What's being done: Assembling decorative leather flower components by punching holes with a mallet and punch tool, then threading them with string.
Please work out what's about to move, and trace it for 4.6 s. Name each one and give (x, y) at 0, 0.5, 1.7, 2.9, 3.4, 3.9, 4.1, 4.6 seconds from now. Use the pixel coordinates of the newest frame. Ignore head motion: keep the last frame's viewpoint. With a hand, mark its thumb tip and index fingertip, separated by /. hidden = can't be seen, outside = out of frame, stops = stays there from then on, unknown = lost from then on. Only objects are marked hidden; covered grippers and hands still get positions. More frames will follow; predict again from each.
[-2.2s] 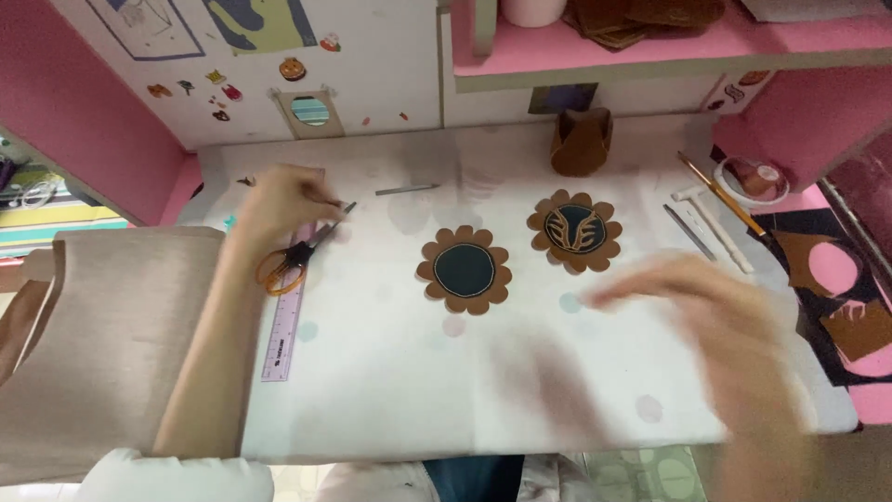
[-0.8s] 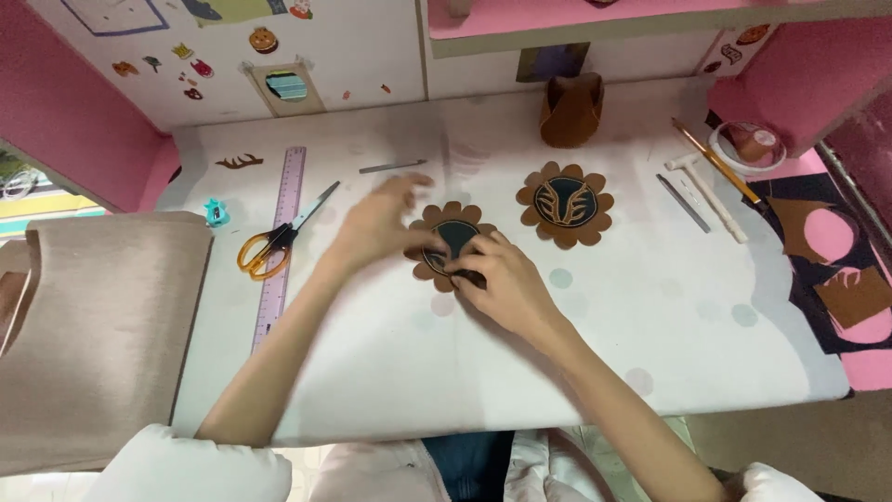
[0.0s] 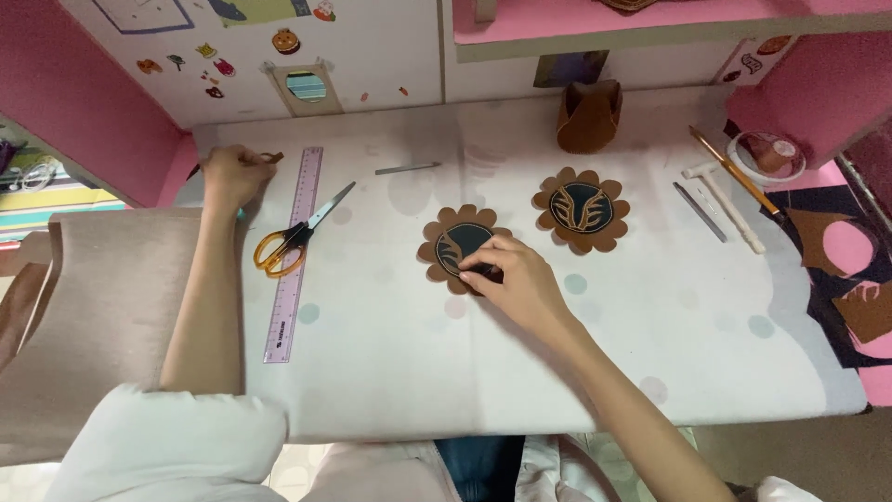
brown leather antler cutout: (265, 158) (464, 239) (479, 251) stops
left hand: (277, 168)/(266, 165) (454, 265)/(463, 233) (450, 262)/(448, 217) (454, 268)/(441, 204) (455, 240)/(433, 196) (417, 200)/(338, 145) (420, 205)/(334, 150) (431, 211)/(356, 154)
right hand: (465, 276)/(461, 271) (463, 261)/(456, 232) (473, 262)/(488, 238) (475, 265)/(475, 240) (482, 242)/(481, 227) (547, 190)/(560, 172) (566, 192)/(572, 176) (510, 217)/(525, 188)

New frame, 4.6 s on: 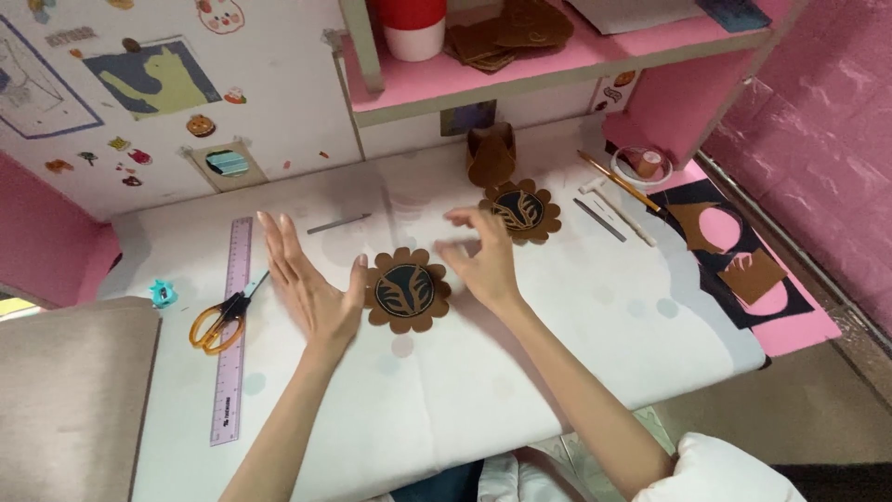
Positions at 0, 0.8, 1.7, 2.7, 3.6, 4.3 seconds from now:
small white mallet: (616, 211) (616, 211) (599, 198) (609, 205) (463, 242) (426, 260)
metal punch tool: (337, 223) (337, 223) (337, 223) (331, 232) (324, 272) (359, 298)
left hand: (364, 257)/(282, 216) (378, 266)/(314, 211) (334, 260)/(269, 223) (317, 238)/(318, 238) (333, 282)/(331, 279) (370, 298)/(380, 295)
right hand: (438, 249)/(446, 222) (424, 280)/(422, 245) (588, 217)/(591, 214) (615, 218)/(625, 217) (451, 291)/(470, 274) (413, 314)/(439, 285)

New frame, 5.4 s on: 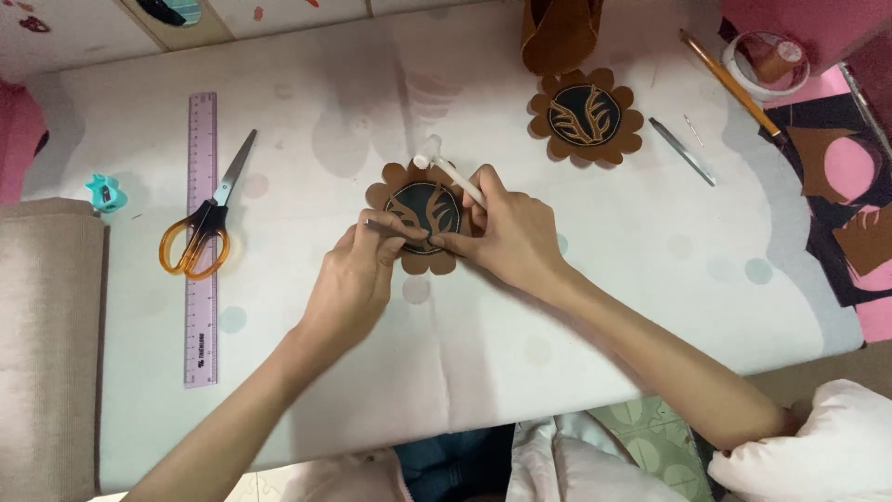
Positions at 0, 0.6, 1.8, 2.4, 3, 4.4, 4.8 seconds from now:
small white mallet: (459, 179) (463, 173) (490, 160) (463, 179) (473, 170) (454, 191) (454, 192)
metal punch tool: (390, 231) (356, 216) (349, 213) (385, 240) (331, 213) (394, 224) (395, 226)
left hand: (399, 232)/(399, 233) (368, 222)/(372, 215) (358, 218)/(374, 218) (395, 237)/(399, 247) (337, 216)/(353, 215) (400, 231)/(399, 229) (403, 230)/(400, 231)
right hand: (437, 246)/(471, 208) (441, 234)/(472, 207) (449, 225)/(483, 201) (434, 245)/(470, 219) (442, 236)/(476, 215) (441, 249)/(465, 230) (438, 249)/(463, 230)

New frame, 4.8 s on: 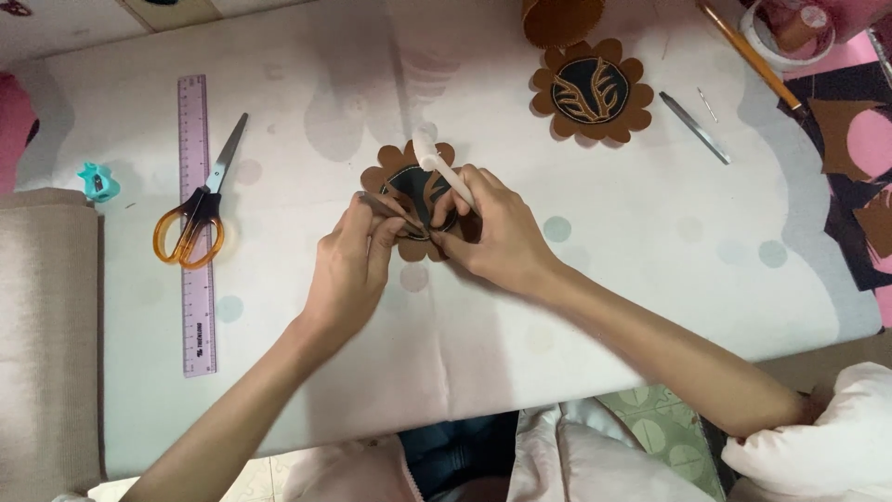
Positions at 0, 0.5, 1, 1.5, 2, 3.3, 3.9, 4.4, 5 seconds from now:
small white mallet: (450, 177) (482, 142) (519, 151) (489, 158) (638, 60) (484, 210) (488, 210) (665, 83) (611, 162)
metal punch tool: (389, 213) (395, 214) (398, 212) (404, 212) (414, 209) stops
left hand: (397, 218)/(395, 219) (406, 222)/(399, 224) (414, 226)/(402, 238) (405, 222)/(392, 245) (410, 227)/(400, 236) stops
right hand: (434, 237)/(460, 217) (478, 172)/(476, 187) (549, 158)/(554, 190) (560, 187)/(580, 226) (583, 225)/(578, 216) (575, 256)/(600, 245) (564, 255)/(591, 249) (622, 219)/(613, 228) (586, 234)/(599, 228)

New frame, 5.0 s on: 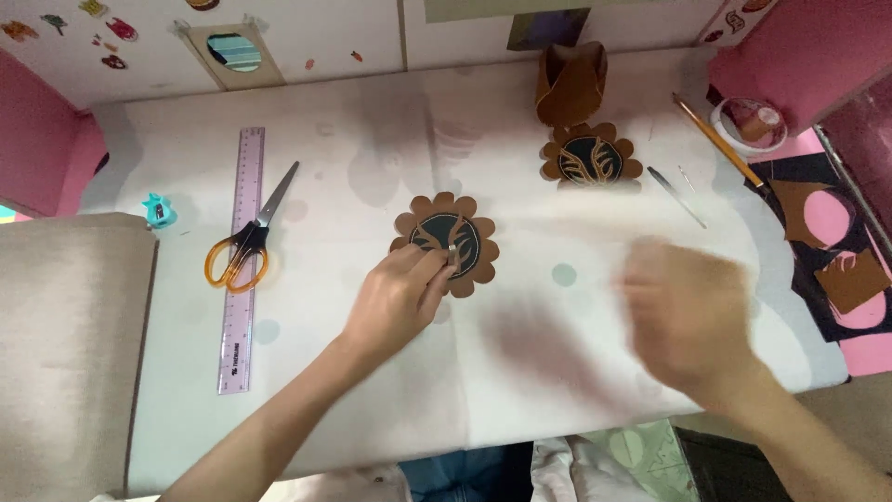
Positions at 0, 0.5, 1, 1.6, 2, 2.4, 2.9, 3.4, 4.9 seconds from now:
small white mallet: (620, 220) (587, 206) (517, 227) (573, 186) (487, 177) (452, 195) (450, 197) (449, 197) (668, 172)
metal punch tool: (452, 255) (450, 255) (450, 255) (450, 260) (435, 258) (432, 257) (423, 253) (424, 250) (447, 255)
left hand: (445, 269)/(438, 275) (443, 269)/(439, 272) (444, 270)/(443, 270) (444, 271)/(442, 273) (446, 270)/(438, 268) (445, 272)/(434, 268) (435, 262)/(422, 261) (433, 261)/(423, 272) (454, 269)/(443, 278)
right hand: (602, 276)/(611, 272) (634, 269)/(653, 262) (622, 277)/(613, 272) (624, 243)/(637, 252) (473, 273)/(502, 249) (457, 277)/(477, 258) (458, 276)/(474, 258) (457, 275)/(474, 257) (633, 264)/(609, 301)

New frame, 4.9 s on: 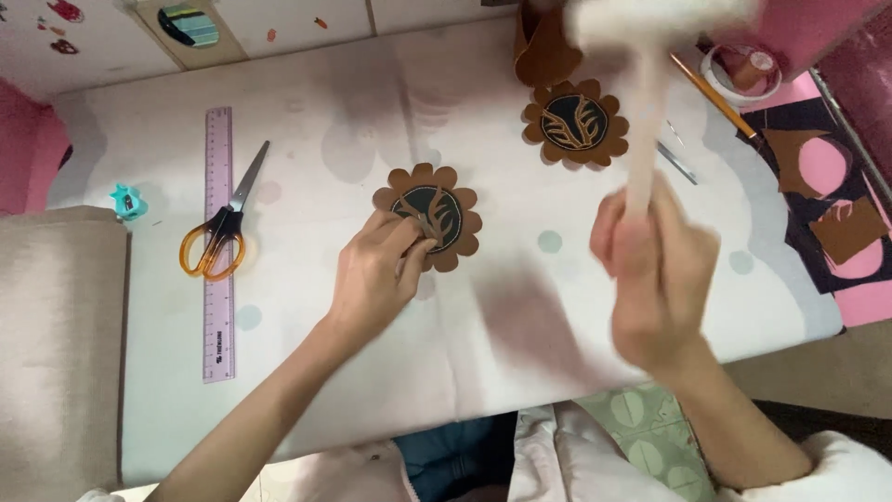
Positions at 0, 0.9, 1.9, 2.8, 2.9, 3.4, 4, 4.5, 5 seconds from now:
small white mallet: (644, 119) (559, 170) (491, 214) (637, 95) (480, 212) (700, 86) (518, 167) (589, 151) (672, 122)
right hand: (610, 221)/(588, 262) (572, 252)/(571, 243) (573, 252)/(573, 257) (626, 218)/(616, 230) (569, 252)/(589, 256) (632, 225)/(606, 226) (575, 252)/(601, 257) (581, 257)/(580, 262) (632, 252)/(613, 257)

